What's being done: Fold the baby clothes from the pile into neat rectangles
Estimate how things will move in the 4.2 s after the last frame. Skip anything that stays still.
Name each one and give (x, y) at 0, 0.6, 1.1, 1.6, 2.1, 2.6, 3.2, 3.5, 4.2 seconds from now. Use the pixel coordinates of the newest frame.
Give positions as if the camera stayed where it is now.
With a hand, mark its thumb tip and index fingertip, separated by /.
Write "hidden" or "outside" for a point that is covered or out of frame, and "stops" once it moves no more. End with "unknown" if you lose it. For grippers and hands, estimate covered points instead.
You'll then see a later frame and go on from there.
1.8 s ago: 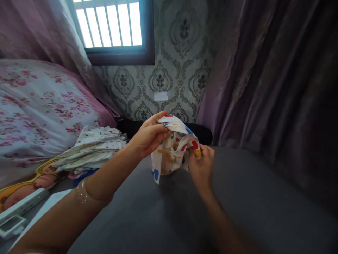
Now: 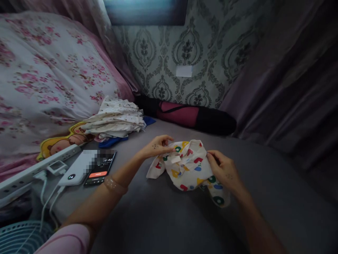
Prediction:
white baby shirt with colorful letter print: (188, 167) (195, 170) (207, 161) (202, 168) (200, 172) (196, 169) (202, 174) (201, 175) (203, 151)
left hand: (176, 150)/(174, 142) (176, 153)/(174, 154) (187, 137)/(182, 136) (190, 139)/(186, 143) (195, 145)/(193, 150) (189, 149)/(193, 142) (186, 155)/(187, 156) (182, 156)/(185, 152) (179, 127)/(178, 127)
right hand: (208, 155)/(204, 155) (219, 158)/(214, 159) (239, 147)/(235, 153) (227, 156)/(223, 156) (202, 146)/(200, 149) (205, 144)/(204, 146) (232, 148)/(227, 150) (222, 167)/(217, 162) (241, 137)/(234, 135)

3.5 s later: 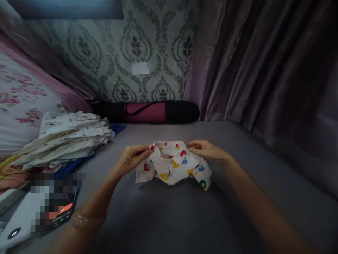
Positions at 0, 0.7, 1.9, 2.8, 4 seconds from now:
white baby shirt with colorful letter print: (173, 164) (166, 143) (176, 130) (166, 125) (182, 121)
left hand: (152, 153)/(154, 150) (138, 128)/(138, 128) (134, 59)/(136, 64) (144, 74)/(145, 79) (141, 75)/(142, 82)
right hand: (188, 151)/(186, 148) (191, 121)/(188, 121) (200, 65)/(202, 73) (199, 73)/(198, 77) (212, 71)/(211, 76)

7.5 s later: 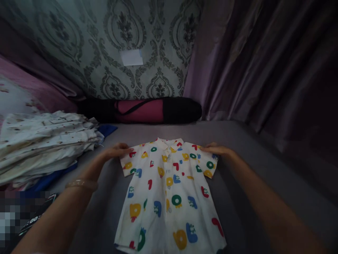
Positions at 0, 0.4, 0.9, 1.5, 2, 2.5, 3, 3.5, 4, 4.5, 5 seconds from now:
white baby shirt with colorful letter print: (170, 189) (170, 192) (170, 193) (170, 190) (169, 194) (170, 193) (167, 199) (168, 195) (170, 193) (169, 193) (167, 199)
left hand: (135, 149)/(129, 152) (126, 148)/(127, 150) (128, 150)/(127, 152) (168, 150)/(165, 142) (149, 161)/(148, 151) (122, 215)/(114, 225) (116, 220)/(110, 229) (110, 228)/(119, 218) (157, 175)/(159, 164) (159, 174)/(159, 162) outside/(170, 239)
right hand: (202, 151)/(206, 154) (210, 148)/(208, 149) (211, 152)/(211, 152) (178, 148)/(182, 140) (201, 151)/(198, 149) (211, 210)/(219, 222) (213, 210)/(219, 219) (218, 222)/(211, 209) (176, 172)/(176, 160) (179, 231)/(173, 202) outside

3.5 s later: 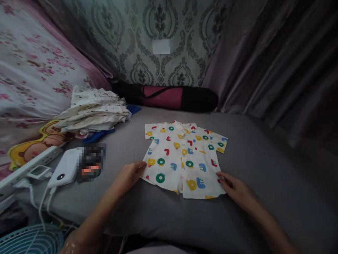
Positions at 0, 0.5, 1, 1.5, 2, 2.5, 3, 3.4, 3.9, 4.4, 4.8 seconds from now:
left hand: (144, 168)/(147, 166) (176, 145)/(177, 138) (176, 146)/(176, 138) (181, 199)/(185, 178) (183, 190)/(184, 191) (172, 175)/(171, 160) (189, 161)/(192, 152) (207, 148)/(207, 140) (207, 150)/(206, 145) (208, 164)/(205, 152) (209, 166)/(205, 153)
right hand: (221, 181)/(216, 175) (190, 145)/(190, 137) (190, 179)/(187, 163) (193, 198)/(186, 193) (199, 175)/(196, 180) (184, 199)/(177, 179) (207, 165)/(205, 153) (209, 193)/(204, 174) (229, 186)/(231, 189) (227, 177)/(226, 179) (223, 184)/(220, 179)

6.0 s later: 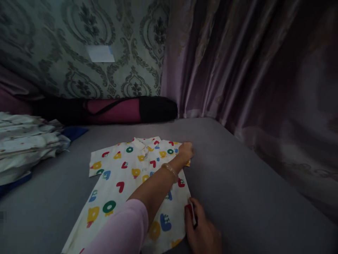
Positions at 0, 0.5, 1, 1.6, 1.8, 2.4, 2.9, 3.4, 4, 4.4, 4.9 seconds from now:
white baby shirt with colorful letter print: (138, 189) (139, 190) (135, 193) (133, 194) (133, 194) (133, 194) (135, 194) (138, 195) stops
left hand: (192, 150)/(191, 149) (177, 139)/(179, 141) (153, 143)/(153, 140) (150, 144)/(148, 142) (147, 146)/(144, 141) (148, 147)/(150, 144) (148, 149)/(149, 144) (146, 151)/(148, 144) (142, 147)/(143, 143) (144, 145)/(146, 142) (151, 149)/(152, 148)
right hand: (189, 209)/(189, 200) (187, 211)/(189, 201) (181, 214)/(181, 207) (182, 221)/(181, 201) (182, 227)/(172, 206) (164, 191)/(166, 172) (158, 173)/(157, 170) (153, 156)/(158, 150) (150, 147)/(154, 139) (148, 153)/(150, 145) (152, 175)/(157, 161)

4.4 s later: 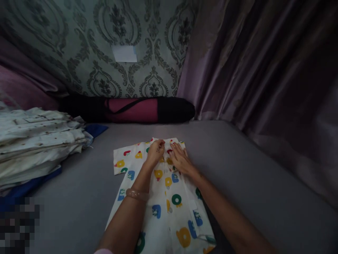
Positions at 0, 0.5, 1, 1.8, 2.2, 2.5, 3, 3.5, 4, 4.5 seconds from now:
white baby shirt with colorful letter print: (162, 194) (161, 194) (164, 189) (160, 198) (161, 196) (161, 196) (160, 194) (159, 190) (160, 192) (171, 199)
left hand: (165, 145)/(167, 143) (171, 150)/(171, 149) (171, 151)/(171, 150) (116, 208)/(111, 214) (116, 219)/(110, 225) (109, 219)/(110, 217) (110, 231)/(117, 212) (113, 228)/(113, 214) (114, 225)/(117, 223) (140, 232)/(147, 221)
right hand: (170, 154)/(170, 146) (176, 178)/(178, 163) outside (146, 206)/(142, 202) (134, 202)/(139, 179) (133, 200)/(137, 181) (134, 167)/(139, 154) (107, 165)/(116, 156) (127, 149)/(126, 151) (158, 148)/(159, 148)

